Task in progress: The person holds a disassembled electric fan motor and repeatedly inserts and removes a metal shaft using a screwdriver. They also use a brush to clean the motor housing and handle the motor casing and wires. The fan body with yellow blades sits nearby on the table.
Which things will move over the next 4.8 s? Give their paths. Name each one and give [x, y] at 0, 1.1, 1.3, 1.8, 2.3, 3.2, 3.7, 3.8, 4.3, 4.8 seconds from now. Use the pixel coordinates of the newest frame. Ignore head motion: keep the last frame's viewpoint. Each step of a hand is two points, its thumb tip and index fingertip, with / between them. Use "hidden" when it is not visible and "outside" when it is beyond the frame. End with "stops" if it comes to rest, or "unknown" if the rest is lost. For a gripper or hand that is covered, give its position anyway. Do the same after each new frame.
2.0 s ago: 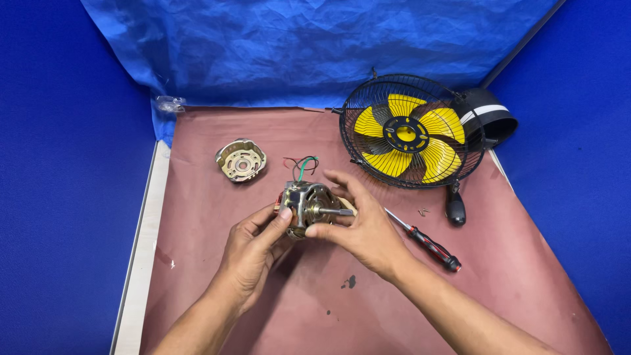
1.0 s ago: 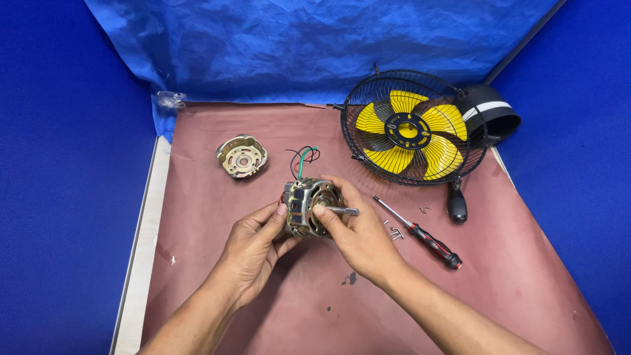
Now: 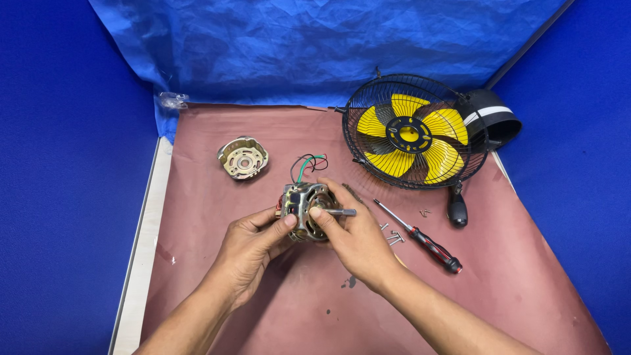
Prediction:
metal fan motor with shaft and wires: [307, 211] [307, 213] [301, 210] [292, 212] [299, 217] [302, 217] [305, 221] [306, 221] [315, 217] [319, 217]
brass-colored motor end cover: [244, 159] [244, 159] [244, 159] [244, 159] [244, 159] [244, 159] [247, 190] [252, 191] [272, 224] [277, 220]
left hand: [291, 218]/[302, 211] [283, 218]/[291, 193] [289, 218]/[293, 185] [302, 239]/[282, 186] [299, 241]/[295, 203] [252, 200]/[246, 178] [254, 212]/[256, 194] [251, 206]/[257, 195] [259, 224]/[274, 204] [269, 241]/[274, 228]
right hand: [313, 210]/[314, 183] [302, 222]/[313, 195] [300, 223]/[313, 195] [316, 208]/[308, 197] [305, 208]/[304, 223] [311, 212]/[304, 219] [314, 219]/[309, 224] [315, 218]/[309, 222] [331, 208]/[316, 206] [338, 205]/[318, 208]

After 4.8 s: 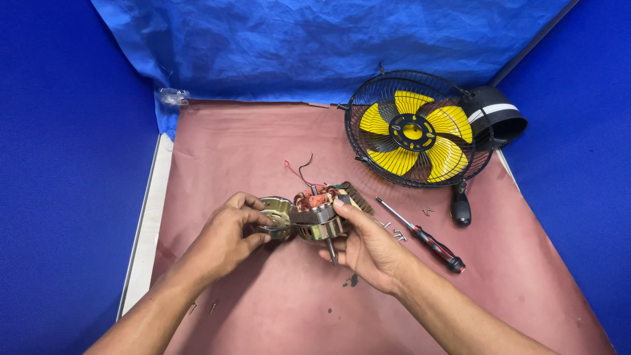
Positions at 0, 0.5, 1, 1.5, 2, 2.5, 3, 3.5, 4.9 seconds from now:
metal fan motor with shaft and wires: [317, 215] [318, 216] [312, 222] [308, 218] [303, 215] stops
left hand: [268, 239]/[273, 226] [263, 232]/[269, 220] [267, 199]/[260, 169] [284, 192]/[288, 183] [305, 237]/[291, 185] [306, 250]/[287, 179] [297, 228]/[296, 195] [303, 230]/[295, 194] [273, 174]/[300, 192]
right hand: [337, 202]/[317, 206] [337, 205]/[318, 205] [313, 221]/[310, 206] [295, 230]/[310, 194] [298, 238]/[306, 200] [304, 235]/[308, 198] [295, 237]/[300, 200] [292, 249]/[306, 196] [288, 241]/[295, 200]

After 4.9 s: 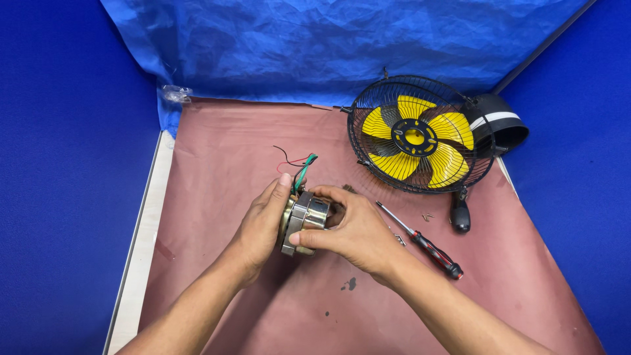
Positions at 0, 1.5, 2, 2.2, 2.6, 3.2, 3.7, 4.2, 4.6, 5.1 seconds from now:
brass-colored motor end cover: [288, 214] [284, 209] [286, 210] [285, 207] [281, 201] [287, 207] [285, 213] [285, 206] [285, 206] [280, 227]
left hand: [282, 174]/[308, 193] [267, 168]/[302, 193] [274, 170]/[305, 192] [272, 167]/[305, 188] [264, 161]/[298, 186] [272, 165]/[306, 188] [292, 171]/[312, 185] [320, 219]/[315, 191] [318, 222]/[316, 196] [290, 185]/[322, 199]
right hand: [296, 243]/[303, 201] [295, 241]/[305, 192] [296, 240]/[308, 193] [297, 240]/[306, 193] [300, 233]/[310, 187] [296, 240]/[312, 188] [295, 236]/[314, 190] [303, 242]/[313, 193] [303, 244]/[309, 198] [333, 193]/[318, 210]

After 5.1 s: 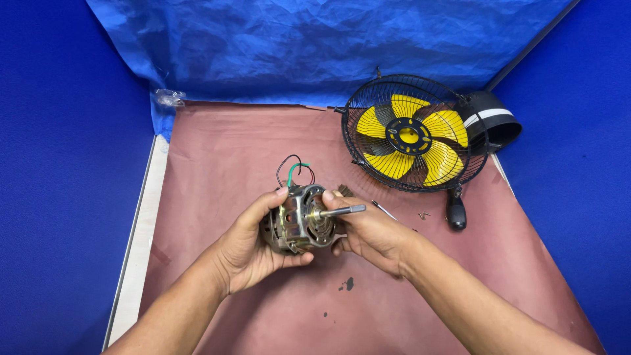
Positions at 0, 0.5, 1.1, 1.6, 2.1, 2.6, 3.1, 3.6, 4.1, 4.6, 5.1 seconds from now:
metal fan motor with shaft and wires: [308, 218] [318, 210] [326, 216] [313, 216] [310, 210] [305, 223] [302, 223] [305, 228] [305, 227] [309, 230] [309, 235]
brass-colored motor end cover: [273, 228] [300, 232] [316, 237] [307, 237] [311, 239] [305, 250] hidden hidden hidden hidden hidden
left hand: [281, 186]/[314, 199] [295, 180]/[310, 201] [327, 259]/[327, 179] [316, 256]/[310, 194] [317, 216]/[295, 182] [311, 226]/[293, 201] [307, 224]/[294, 206] [299, 223]/[297, 213] [316, 243]/[295, 190] [310, 235]/[299, 219] [308, 241]/[298, 226]
right hand: [325, 193]/[311, 210] [335, 189]/[309, 200] [344, 188]/[317, 204] [340, 191]/[315, 212] [332, 196]/[319, 201] [322, 211]/[313, 219] [316, 217]/[313, 214] [315, 220]/[314, 215] [321, 220]/[322, 214] [325, 223]/[321, 213] [323, 234]/[326, 216]

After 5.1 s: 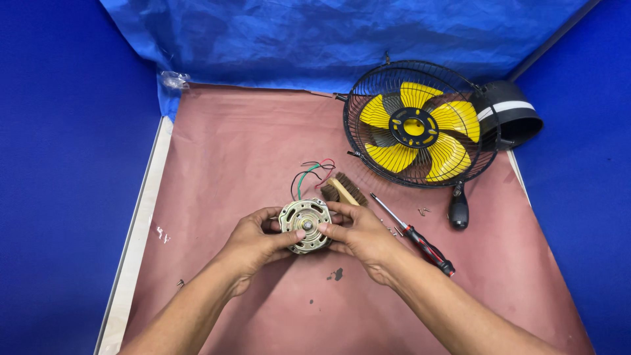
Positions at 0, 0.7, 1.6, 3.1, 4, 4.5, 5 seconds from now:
left hand: [303, 233]/[295, 215] [301, 230]/[289, 215] [297, 218]/[289, 207] [297, 219]/[269, 198] [305, 198]/[305, 188] [299, 198]/[301, 190] [297, 197]/[301, 194]
right hand: [320, 226]/[325, 206] [321, 221]/[325, 211] [337, 212]/[339, 194] [310, 194]/[302, 189] [314, 197]/[316, 191] [311, 199]/[311, 187] [313, 202]/[314, 191]

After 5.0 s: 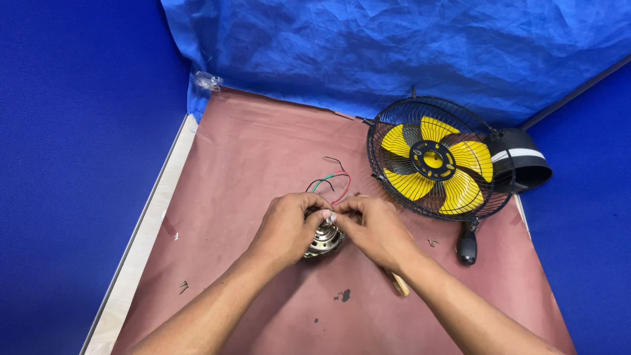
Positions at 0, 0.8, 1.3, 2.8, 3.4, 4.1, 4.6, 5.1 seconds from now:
small silver screw: hidden hidden hidden [334, 218] [336, 217] [307, 207] [301, 213] [300, 218]
left hand: [325, 212]/[327, 210] [325, 216]/[328, 212] [324, 217]/[327, 214] [315, 207]/[313, 201] [293, 221]/[295, 222] stops
right hand: [338, 219]/[339, 209] [337, 220]/[331, 229] [333, 226]/[329, 233] [340, 223]/[334, 216] [338, 218]/[334, 213] [312, 207]/[311, 202] [309, 209]/[308, 204] [304, 217]/[307, 207]

